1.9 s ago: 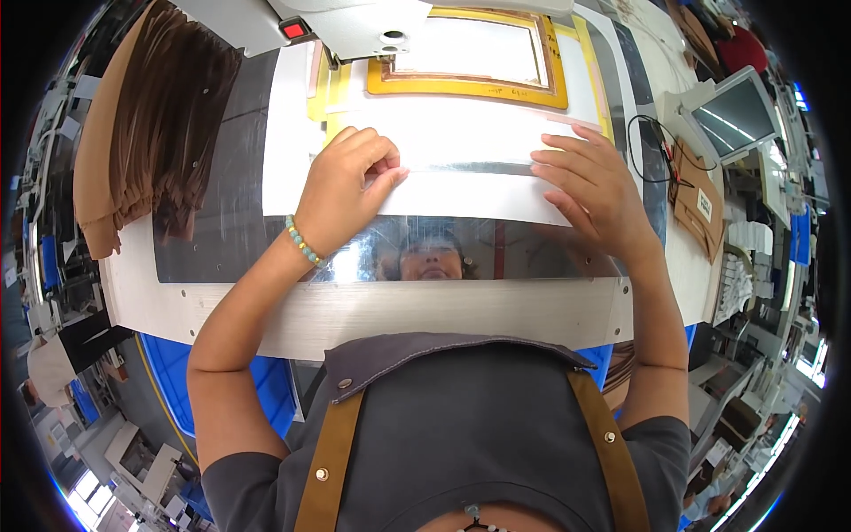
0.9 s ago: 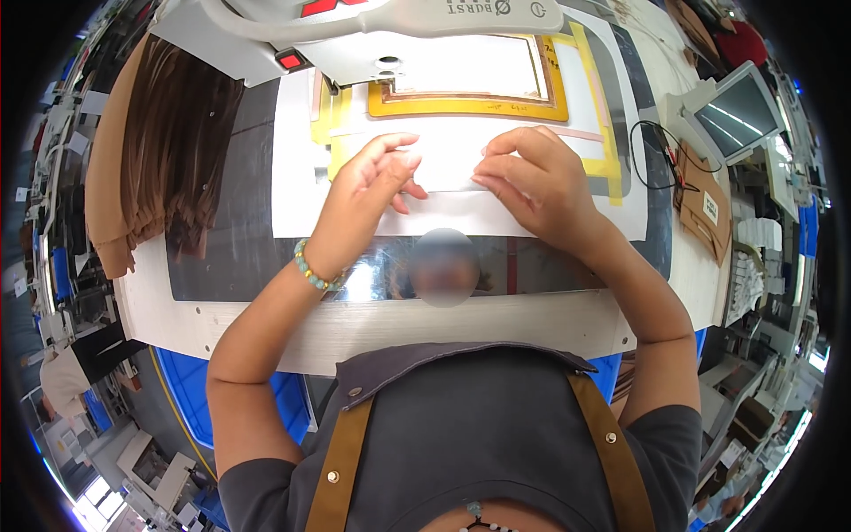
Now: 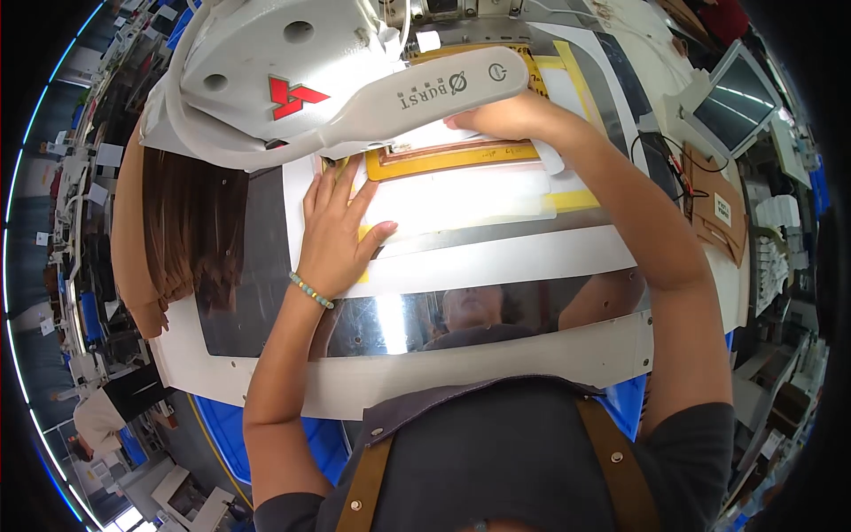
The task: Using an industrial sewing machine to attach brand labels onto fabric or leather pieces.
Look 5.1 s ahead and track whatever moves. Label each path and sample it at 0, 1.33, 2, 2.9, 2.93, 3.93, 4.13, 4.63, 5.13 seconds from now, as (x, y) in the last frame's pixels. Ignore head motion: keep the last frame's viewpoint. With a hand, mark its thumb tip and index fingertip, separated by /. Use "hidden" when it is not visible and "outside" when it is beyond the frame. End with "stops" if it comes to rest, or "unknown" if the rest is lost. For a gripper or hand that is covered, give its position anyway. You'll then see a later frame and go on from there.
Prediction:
brown fabric panel: hidden (130, 223) (130, 223) (117, 246) (118, 242) (243, 256) (240, 255) (273, 217) (453, 120)
thin white backing strip: (432, 136) (454, 128) (454, 126) (456, 127) (457, 128) (444, 137) (444, 137) (444, 137) hidden
left hand: (390, 222)/(371, 176) (390, 203)/(370, 166) (401, 202)/(377, 167) (148, 183)/(140, 181) (148, 185)/(141, 184) (289, 313)/(289, 299) (267, 336)/(261, 322) (234, 309)/(230, 291) (338, 192)/(351, 169)
right hand: (454, 119)/(451, 116) (537, 125)/(529, 126) (529, 120)/(521, 126) (505, 98)/(487, 90) (504, 99)/(486, 89) (362, 232)/(322, 216) (348, 218)/(332, 209) (391, 217)/(388, 217) (590, 167)/(588, 165)

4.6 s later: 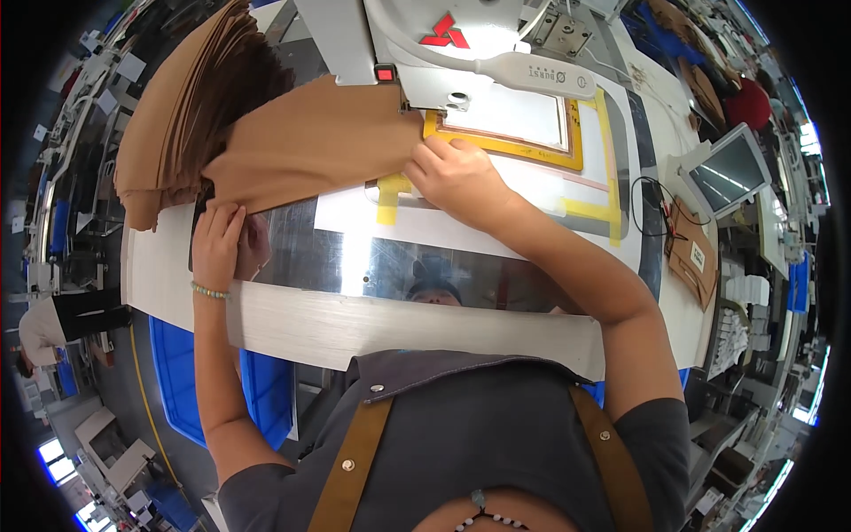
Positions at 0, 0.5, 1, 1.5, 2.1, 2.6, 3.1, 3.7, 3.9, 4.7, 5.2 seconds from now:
brown fabric panel: (319, 144) (503, 117) (517, 122) (503, 116) (499, 115) (507, 116) stops
brown pocket piece with white brand label: (694, 257) (694, 257) (694, 257) (694, 257) (694, 257) (694, 257) (694, 257) (694, 257) (697, 256) (501, 106) (477, 114)
left hand: (236, 227)/(239, 206) (383, 144)/(404, 127) (382, 152)/(399, 136) (374, 170)/(385, 139) (387, 173)/(385, 135) (384, 176)/(390, 139) (373, 173)/(382, 139) (367, 171)/(378, 138) (367, 169)/(379, 134) (398, 122)/(403, 105) (418, 109)/(438, 91)
right hand: (427, 177)/(426, 175) (598, 189)/(597, 186) (602, 192)/(601, 183) (590, 206)/(599, 176) (594, 205)/(603, 173) (590, 206)/(599, 178) (585, 207)/(599, 179) (632, 201)/(642, 183) (709, 239)/(712, 234) (529, 102)/(522, 97) (497, 110)/(490, 106)

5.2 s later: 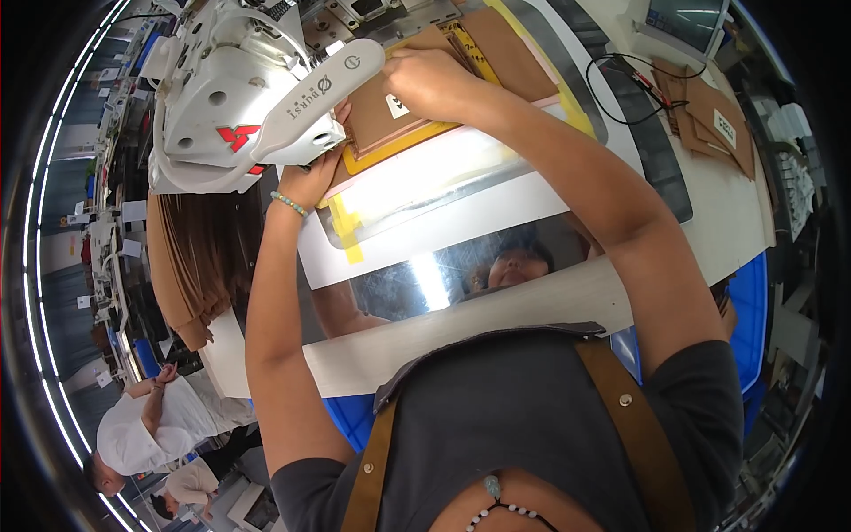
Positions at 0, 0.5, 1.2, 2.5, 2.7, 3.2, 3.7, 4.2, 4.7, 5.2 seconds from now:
brown fabric panel: (512, 64) (512, 64) (512, 64) (512, 64) (512, 64) (512, 64) (417, 160) (404, 163) (395, 168) (365, 189)
brown pocket piece with white brand label: (396, 106) (396, 107) (406, 99) (409, 119) (419, 130) (434, 149) (436, 151) (438, 151) (427, 152) (398, 165)
left hand: (342, 140)/(350, 112) (329, 147)/(330, 123) (329, 132)/(339, 109) (314, 145)/(314, 130) (313, 158)/(317, 149) (347, 198)/(350, 189) (397, 189)/(395, 156) (404, 188)/(398, 153) (400, 186)/(391, 155) (410, 186)/(406, 157)
right hand: (408, 92)/(400, 93) (391, 109)/(379, 112) (396, 125)/(368, 141) (390, 118)/(370, 122) (395, 127)/(375, 132) (408, 139)/(387, 147) (512, 122)/(483, 104) (513, 121)/(486, 104) (504, 123)/(480, 107) (469, 132)/(442, 118)

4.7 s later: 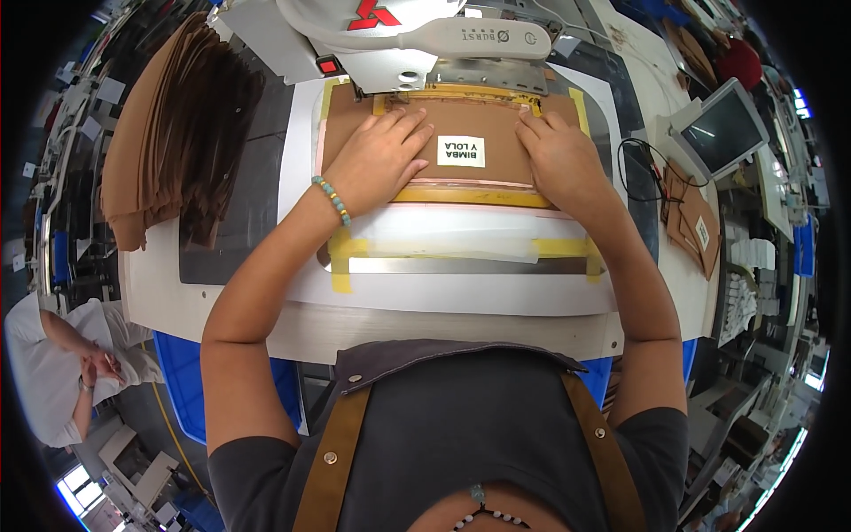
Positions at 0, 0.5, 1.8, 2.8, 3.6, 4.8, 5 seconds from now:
brown fabric panel: (455, 141) (415, 146) (334, 164) (323, 151) (318, 115) (344, 101) (345, 104)
brown pocket piece with white brand label: (459, 144) (425, 144) (348, 147) (339, 143) (343, 104) (340, 96) (340, 96)
left hand: (422, 162)/(428, 130) (433, 166)/(442, 138) (379, 151)/(391, 126) (370, 180)/(396, 163) (379, 137)/(400, 125) (266, 104)/(264, 85) (273, 102)/(274, 85)
right hand: (538, 151)/(524, 129) (505, 144)/(488, 122) (465, 167)/(449, 157) (422, 189)/(415, 181) (443, 168)/(425, 155) (425, 187)/(405, 169) (386, 184)/(375, 162)

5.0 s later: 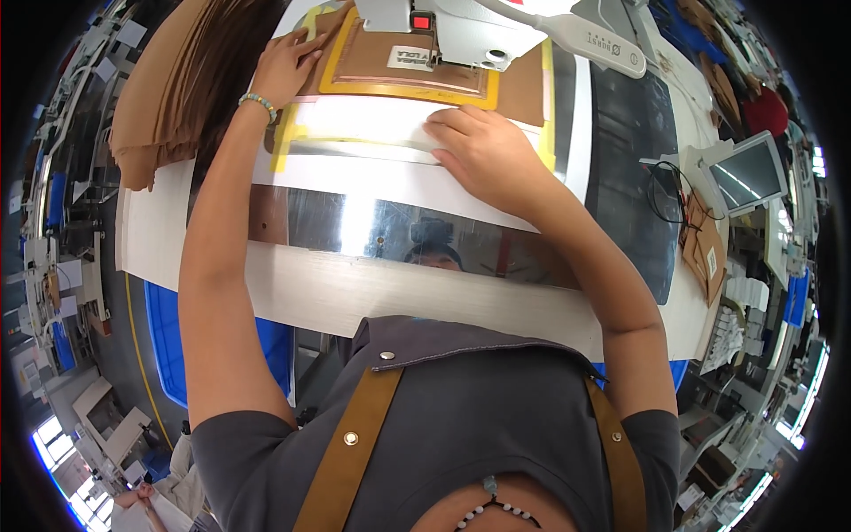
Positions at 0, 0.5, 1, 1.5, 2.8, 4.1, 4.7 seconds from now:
brown fabric panel: (412, 66) (490, 86) (503, 79) (172, 182) (218, 338) hidden hidden
brown pocket piece with white brand label: (411, 59) (501, 77) (513, 77) (156, 186) (226, 330) hidden hidden
thin white backing strip: (379, 128) (451, 135) (471, 137) (471, 137) (581, 119) (522, 86) (535, 89)
left hand: (319, 53)/(323, 36) (397, 55)/(379, 51) (421, 50)/(427, 50) (136, 217)/(123, 214) (225, 377)/(222, 374) (460, 143)/(451, 89) (452, 131)/(444, 86)
right hand: (440, 156)/(432, 131) (474, 143)/(476, 137) (514, 142)/(516, 137) (523, 128)/(521, 123) (623, 126)/(618, 124) (536, 85)/(532, 83) (589, 119)/(588, 120)

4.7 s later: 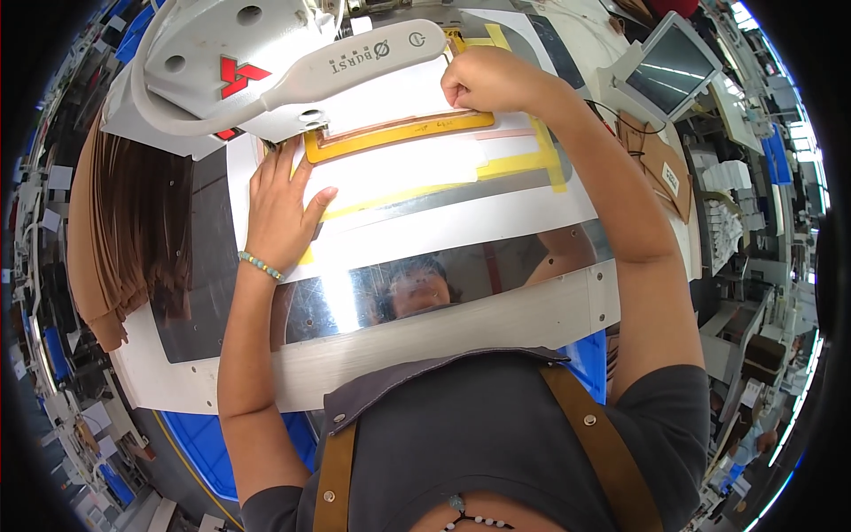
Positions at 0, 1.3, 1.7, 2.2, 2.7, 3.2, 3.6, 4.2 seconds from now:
brown fabric panel: (78, 226) (78, 226) (78, 226) (78, 226) (74, 249) (67, 260) (175, 224) (210, 220)
thin white backing strip: (390, 106) (384, 106) (378, 114) (342, 109) (361, 110) (356, 116) (324, 138) (324, 138)
left hand: (334, 189)/(311, 147) (326, 186)/(306, 148) (337, 186)/(314, 150) (321, 181)/(300, 144) (95, 201)/(95, 196) (69, 186)/(71, 177) (219, 264)/(223, 236) (200, 313)/(190, 299)
right hand: (465, 102)/(464, 104) (461, 74)/(443, 86) (463, 92)/(460, 100) (388, 115)/(341, 123) (455, 86)/(427, 80) (449, 92)/(426, 89) (406, 125)/(384, 125) (313, 205)/(300, 202)

